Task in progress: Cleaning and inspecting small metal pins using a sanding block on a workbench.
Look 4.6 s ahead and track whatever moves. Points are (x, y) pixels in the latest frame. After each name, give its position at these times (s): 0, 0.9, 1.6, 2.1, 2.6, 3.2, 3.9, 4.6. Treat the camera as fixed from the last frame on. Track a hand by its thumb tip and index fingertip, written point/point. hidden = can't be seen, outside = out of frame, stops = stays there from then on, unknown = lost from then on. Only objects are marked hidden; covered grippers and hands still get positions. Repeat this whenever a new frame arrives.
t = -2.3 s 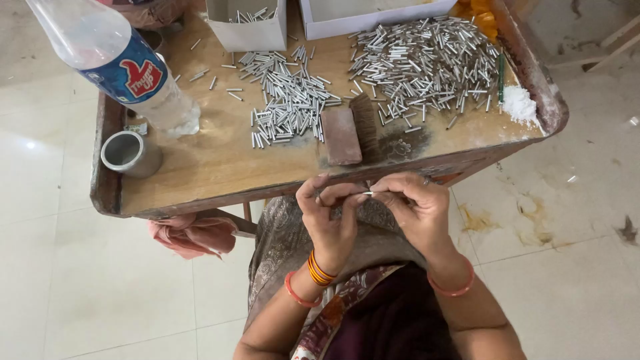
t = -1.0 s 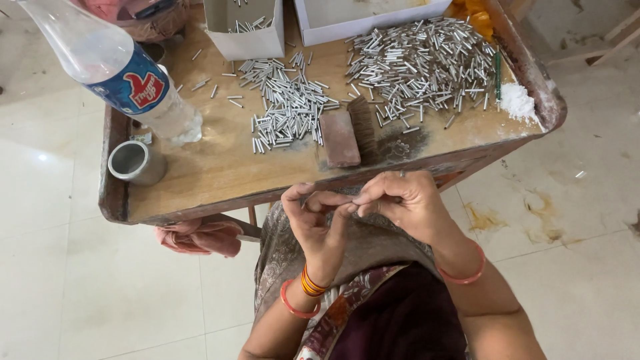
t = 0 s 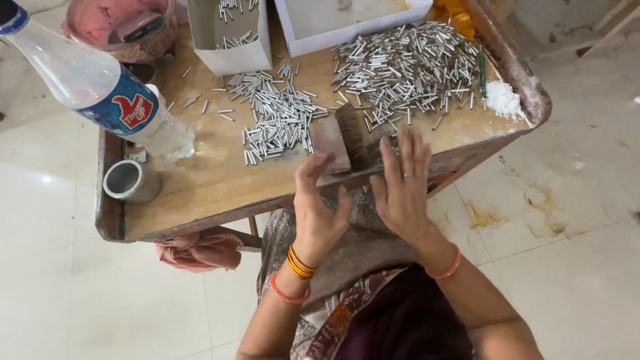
left hand: (339, 186)/(317, 157) (350, 172)/(355, 152) (358, 163)/(354, 152) (354, 188)/(345, 166) (373, 184)/(343, 154) (342, 200)/(322, 177) (276, 155)/(271, 154) (353, 206)/(328, 185)
right hand: (373, 176)/(384, 139) (371, 171)/(366, 161) (376, 157)/(381, 150) (390, 165)/(392, 156) (379, 186)/(384, 179) (357, 214)/(355, 192) (391, 151)/(389, 151) (369, 197)/(368, 195)

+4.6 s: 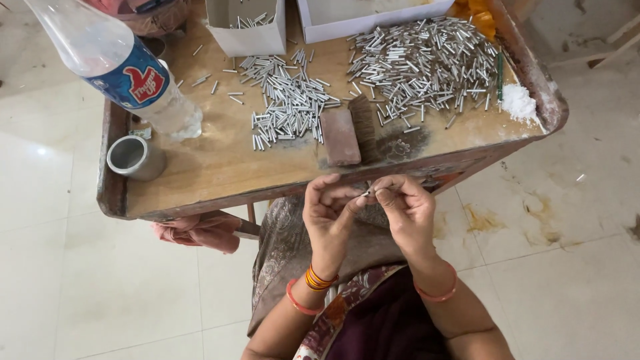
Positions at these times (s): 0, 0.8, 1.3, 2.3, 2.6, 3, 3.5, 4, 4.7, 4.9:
small silver metal pin: (366, 193) (357, 195) (358, 202) (375, 173) hidden hidden hidden hidden hidden hidden
left hand: (360, 199)/(336, 176) (346, 197)/(315, 185) (353, 206)/(315, 186) (345, 191)/(325, 175) (369, 170)/(356, 130) (371, 162)/(357, 126) (365, 157)/(367, 134) (370, 153)/(366, 142) (373, 190)/(362, 161) (376, 184)/(352, 151)
right hand: (378, 191)/(377, 188) (365, 204)/(360, 175) (365, 206)/(362, 195) (379, 182)/(374, 178) (376, 176)/(378, 143) (425, 140)/(418, 105) (380, 151)/(375, 141) (388, 148)/(392, 142) (393, 171)/(397, 165) (386, 188)/(390, 179)

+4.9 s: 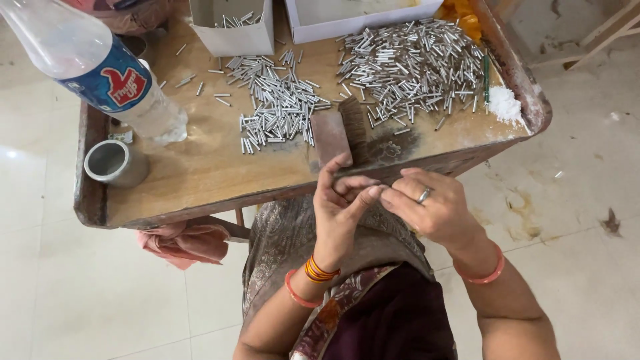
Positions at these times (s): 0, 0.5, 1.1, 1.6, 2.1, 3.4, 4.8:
small silver metal pin: hidden hidden hidden (367, 197) (366, 201) (350, 208) hidden
left hand: (373, 191)/(348, 156) (355, 196)/(344, 174) (288, 141)/(280, 141) (362, 203)/(341, 180) (358, 205)/(322, 188) (343, 208)/(309, 193) (355, 145)/(355, 123)
right hand: (384, 196)/(388, 187) (366, 201)/(366, 194) (395, 151)/(395, 149) (383, 195)/(381, 193) (376, 197)/(378, 195) (352, 218)/(350, 200) (374, 143)/(372, 127)

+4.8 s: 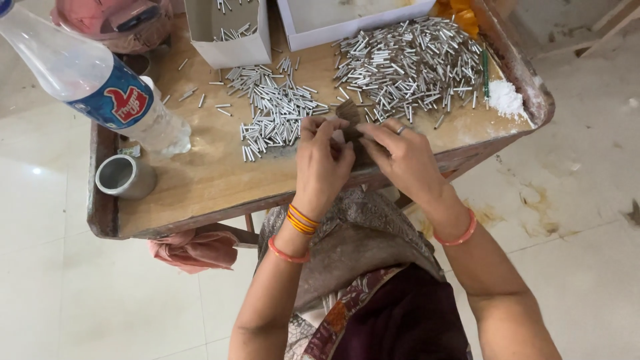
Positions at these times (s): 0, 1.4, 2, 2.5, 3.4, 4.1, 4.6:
small silver metal pin: hidden hidden hidden (276, 155) (360, 199) (352, 203) (346, 207)
left hand: (346, 146)/(344, 125) (342, 186)/(338, 182) (350, 187)/(336, 164) (280, 155)/(278, 147) (356, 206)/(326, 182) (343, 201)/(309, 192) (342, 208)/(303, 191)
right hand: (365, 143)/(361, 127) (390, 171)/(393, 163) (360, 203)/(362, 185) (390, 146)/(388, 145) (374, 198)/(373, 193) (360, 213)/(356, 189) (356, 209)/(354, 200)

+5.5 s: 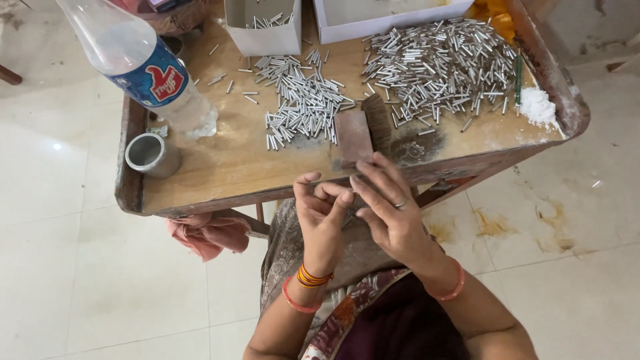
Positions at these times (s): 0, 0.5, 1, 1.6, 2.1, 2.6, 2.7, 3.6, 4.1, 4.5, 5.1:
left hand: (348, 195)/(320, 174) (373, 172)/(342, 132) (360, 139)/(359, 121) (373, 135)/(368, 124) (375, 159)/(366, 113) (387, 182)/(367, 146) (382, 175)/(359, 143) (315, 118)/(310, 117) (303, 139)/(298, 137) (295, 138)/(290, 136) (370, 198)/(350, 173)
right hand: (350, 211)/(352, 177) (406, 128)/(420, 93) (387, 134)/(387, 121) (378, 140)/(380, 128) (407, 159)/(409, 144) (393, 183)/(397, 173) (392, 184)/(394, 178) (409, 142)/(408, 142) (405, 142)/(405, 141) (404, 142)/(405, 141) (390, 190)/(389, 187)

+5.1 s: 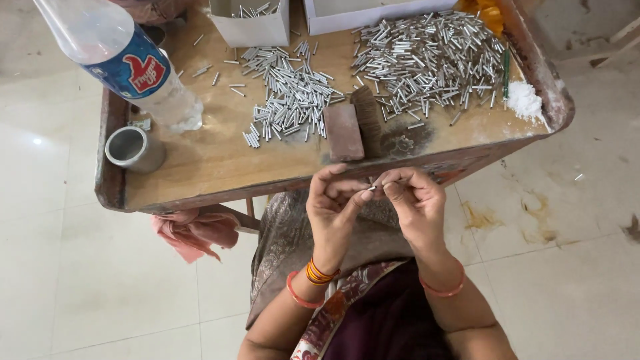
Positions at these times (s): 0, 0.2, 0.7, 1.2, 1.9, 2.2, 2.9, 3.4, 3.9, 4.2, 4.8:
small silver metal pin: (371, 188) (371, 189) (370, 190) (358, 193) (360, 187) (358, 187) (348, 183) (357, 194) (361, 184) hidden hidden
left hand: (366, 193)/(346, 168) (367, 195)/(336, 168) (360, 190)/(326, 178) (353, 195)/(320, 181) (348, 196)/(307, 182) (349, 196)/(307, 181) (340, 190)/(305, 171) (354, 197)/(319, 177) (349, 186)/(325, 169) (376, 162)/(357, 115) (367, 142)/(367, 119)
right hand: (387, 185)/(386, 182) (385, 186)/(384, 182) (383, 184)/(386, 175) (369, 200)/(367, 189) (365, 203)/(360, 185) (362, 195)/(361, 190) (365, 188)/(363, 196) (364, 197)/(364, 189) (378, 180)/(376, 173) (424, 122)/(409, 95) (383, 142)/(380, 127)

